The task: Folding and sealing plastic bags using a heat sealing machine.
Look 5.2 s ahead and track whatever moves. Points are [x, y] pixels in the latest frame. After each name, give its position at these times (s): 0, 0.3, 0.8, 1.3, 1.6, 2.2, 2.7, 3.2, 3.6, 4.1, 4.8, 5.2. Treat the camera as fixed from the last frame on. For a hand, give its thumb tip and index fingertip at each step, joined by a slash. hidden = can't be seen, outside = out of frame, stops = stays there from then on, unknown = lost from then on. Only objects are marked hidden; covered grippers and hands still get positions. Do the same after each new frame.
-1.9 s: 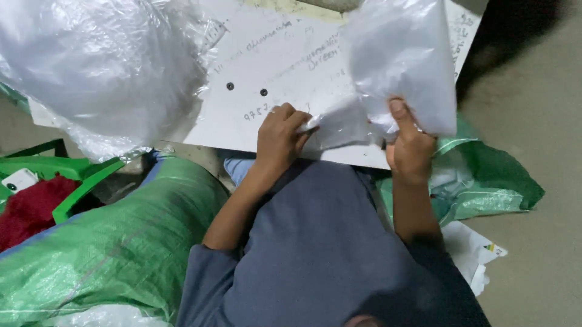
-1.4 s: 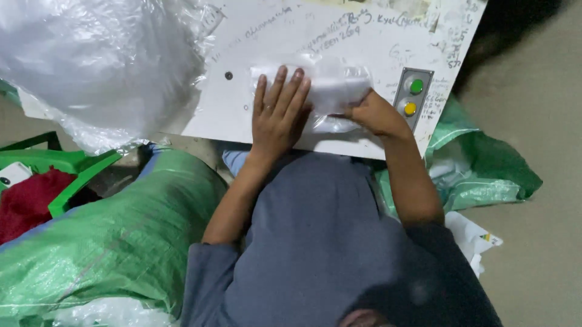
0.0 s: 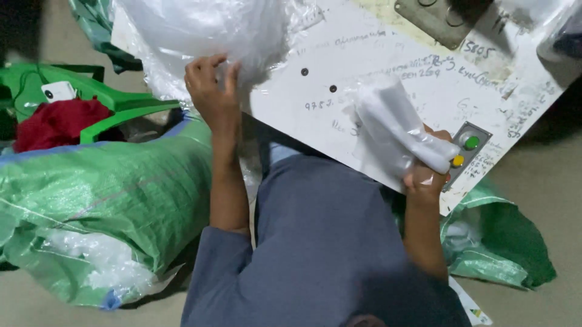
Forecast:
folded stack of white plastic bags: [400, 127] [400, 129] [354, 149] [384, 138] [394, 114] [390, 117] [385, 108] [375, 129] [365, 140] [361, 135] [366, 135] [382, 124]
clear plastic packet of folded bags: [391, 138] [392, 137] [352, 161] [380, 141] [391, 116] [390, 119] [385, 108] [375, 129] [365, 140] [361, 135] [366, 135] [382, 124]
clear plastic wrapper bag: hidden hidden [297, 76] [321, 87] [381, 102] [396, 119] [396, 97] [380, 114] [368, 134] [367, 127] [367, 133] [382, 124]
left hand: [234, 61]/[222, 61] [209, 56]/[210, 56] [332, 102]/[324, 100] [361, 83]/[364, 85] [416, 156]/[423, 149] [410, 144]/[421, 131] [386, 132]/[384, 94] [373, 111]/[386, 82] [367, 120]/[370, 102] [372, 100]/[373, 97] [370, 99]/[365, 90] [383, 105]/[373, 97]
right hand: [398, 179]/[422, 137] [387, 173]/[412, 136] [377, 156]/[399, 127] [394, 146]/[408, 128] [398, 136]/[417, 130] [447, 121]/[459, 104] [418, 95]/[442, 69] [395, 121]/[419, 98] [385, 120]/[423, 79] [364, 128]/[381, 107] [393, 103]/[401, 95] [476, 82]/[488, 69]

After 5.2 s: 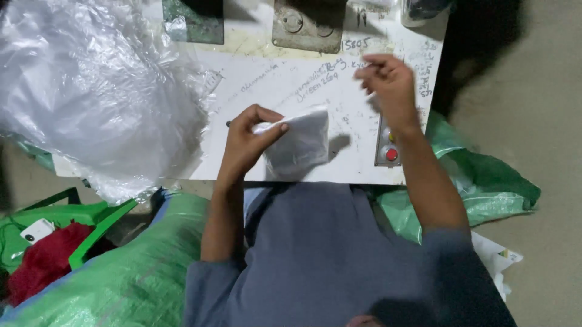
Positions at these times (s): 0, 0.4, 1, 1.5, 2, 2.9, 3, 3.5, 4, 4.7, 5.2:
folded stack of white plastic bags: [297, 143] [283, 114] [281, 112] [323, 137] [337, 147] hidden hidden hidden hidden hidden hidden
clear plastic packet of folded bags: [297, 143] [283, 114] [281, 112] [323, 137] [337, 147] hidden hidden hidden hidden hidden hidden
clear plastic wrapper bag: [297, 143] [283, 114] [281, 112] [323, 137] [337, 147] hidden hidden hidden hidden hidden hidden
left hand: [289, 128]/[279, 125] [308, 145]/[305, 147] [312, 141]/[308, 145] [309, 126]/[297, 120] [304, 136]/[298, 119] [303, 129]/[296, 115] [307, 138]/[293, 115] [283, 138]/[280, 107] [262, 130]/[272, 112] [273, 124]/[281, 114] [219, 59]/[239, 47]
right hand: [358, 72]/[363, 58] outside [348, 109]/[348, 123] [319, 121]/[342, 99] [341, 141]/[353, 133] [400, 112]/[408, 104] [339, 122]/[341, 112] [298, 126]/[296, 116] [309, 97]/[301, 102] [335, 90]/[325, 95] [346, 78]/[352, 64]

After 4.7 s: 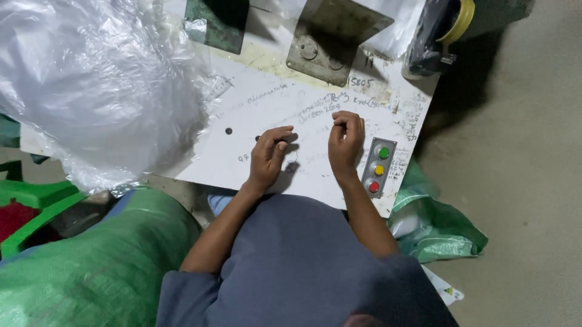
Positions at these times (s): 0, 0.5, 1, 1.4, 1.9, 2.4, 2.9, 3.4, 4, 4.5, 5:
stack of translucent plastic bags: hidden hidden outside outside [538, 10] [355, 135] [296, 187] [316, 194] [287, 152] [344, 140] [330, 149]
stack of translucent plastic bags: hidden hidden outside outside [245, 27] [279, 120] [283, 109] stops
left hand: [283, 142]/[290, 133] [247, 71]/[266, 64] outside outside [224, 58]/[218, 47] [274, 131]/[239, 95] [285, 213]/[292, 222] [292, 187]/[276, 168] [286, 149]/[285, 151] [259, 278]/[274, 268] [175, 135]/[163, 141]
right hand: [342, 121]/[333, 124] [354, 113]/[362, 102] [426, 18]/[409, 22] outside/[399, 0] [533, 27]/outside [402, 217]/[399, 189] [324, 195]/[319, 176] [347, 194]/[316, 179] [318, 190]/[325, 148] [329, 162]/[339, 147] [323, 178]/[331, 152]

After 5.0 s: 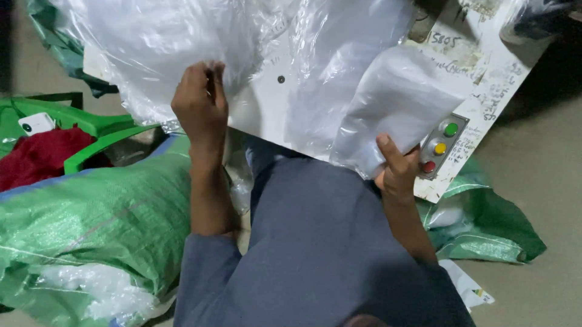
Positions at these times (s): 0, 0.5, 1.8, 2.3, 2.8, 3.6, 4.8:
stack of translucent plastic bags: [396, 109] [401, 111] [366, 125] [377, 142] [375, 156] [373, 147] [386, 146]
stack of translucent plastic bags: [336, 59] [336, 59] [336, 59] [336, 59] [336, 59] [356, 67] [362, 185]
clear plastic wrapper bag: [214, 50] [291, 73] [305, 70] [339, 83] [370, 142] [398, 135] [392, 147]
left hand: [228, 66]/[215, 73] [322, 89]/[321, 92] [339, 93]/[344, 98] [371, 124]/[371, 115] [308, 119]/[305, 104] [326, 53]/[304, 50] [332, 187]/[310, 176]
right hand: [381, 140]/[395, 113] [385, 119]/[405, 108] [371, 139]/[384, 119] [389, 158]/[379, 130] [406, 153]/[412, 139] [435, 119]/[427, 118] [364, 178]/[341, 163]

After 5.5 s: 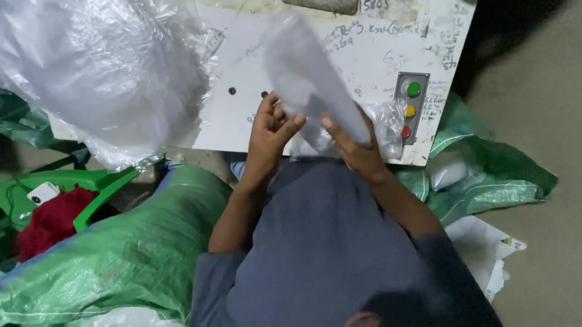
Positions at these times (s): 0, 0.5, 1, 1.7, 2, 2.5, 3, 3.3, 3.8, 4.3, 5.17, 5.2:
stack of translucent plastic bags: [350, 130] [349, 122] [309, 110] [298, 86] [305, 111] [335, 112] [333, 119] [318, 129] [313, 127] [316, 118] [314, 93] [313, 91]
stack of translucent plastic bags: [314, 80] [401, 53] [296, 91] [299, 79] [306, 97] [342, 98] [340, 106] [322, 121] [317, 118] [324, 107] [314, 93] [313, 91]
clear plastic wrapper bag: [355, 130] [349, 122] [314, 104] [300, 82] [305, 109] [334, 112] [333, 119] [318, 127] [314, 125] [317, 118] [314, 93] [313, 91]
clear plastic wrapper bag: hidden hidden hidden hidden hidden hidden hidden hidden [143, 79] [250, 90] [296, 87] [296, 85]
left hand: [305, 119]/[280, 87] [320, 132]/[315, 121] [296, 106]/[284, 83] [311, 97]/[288, 66] [296, 113]/[237, 74] [255, 270]/[260, 266] [131, 115]/[119, 114] [146, 111]/[148, 111] [157, 100]/[158, 102] [282, 98]/[280, 105] [350, 124]/[349, 118] [347, 121]/[346, 116]
right hand: [322, 126]/[330, 109] [394, 87]/[412, 71] [317, 109]/[320, 82] [319, 75]/[345, 54] [312, 114]/[326, 89] [342, 140]/[326, 131] [338, 149]/[327, 133] [325, 152]/[315, 133] [319, 154]/[313, 130] [318, 148]/[320, 121] [335, 118]/[334, 115] [331, 121]/[331, 119]

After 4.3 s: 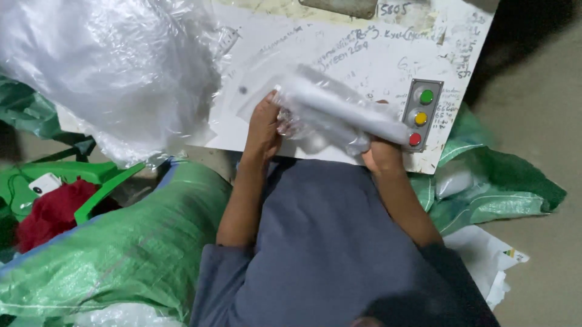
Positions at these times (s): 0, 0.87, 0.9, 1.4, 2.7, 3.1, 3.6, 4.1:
stack of translucent plastic bags: [336, 118] [335, 93] [333, 91] [322, 77] [327, 121] [327, 126] [322, 105] [327, 127]
stack of translucent plastic bags: [344, 107] [335, 93] [333, 91] [322, 77] [327, 121] [327, 126] [322, 105] [327, 127]
clear plastic wrapper bag: [336, 118] [335, 93] [333, 91] [322, 77] [327, 121] [327, 126] [322, 105] [327, 127]
clear plastic wrapper bag: [268, 86] [317, 85] [317, 83] [323, 83] [328, 106] [328, 116] [323, 95] [327, 125]
left hand: [300, 96]/[297, 103] [370, 126]/[370, 120] [367, 124]/[367, 118] [393, 142]/[392, 134] [323, 99]/[318, 68] [325, 106]/[322, 83] [314, 77]/[317, 66] [315, 95]/[313, 87]
right hand: [336, 149]/[339, 122] [353, 120]/[353, 117] [349, 123]/[349, 121] [383, 124]/[363, 111] [329, 107]/[349, 52] [335, 110]/[345, 46] [301, 130]/[301, 102] [327, 96]/[332, 81]

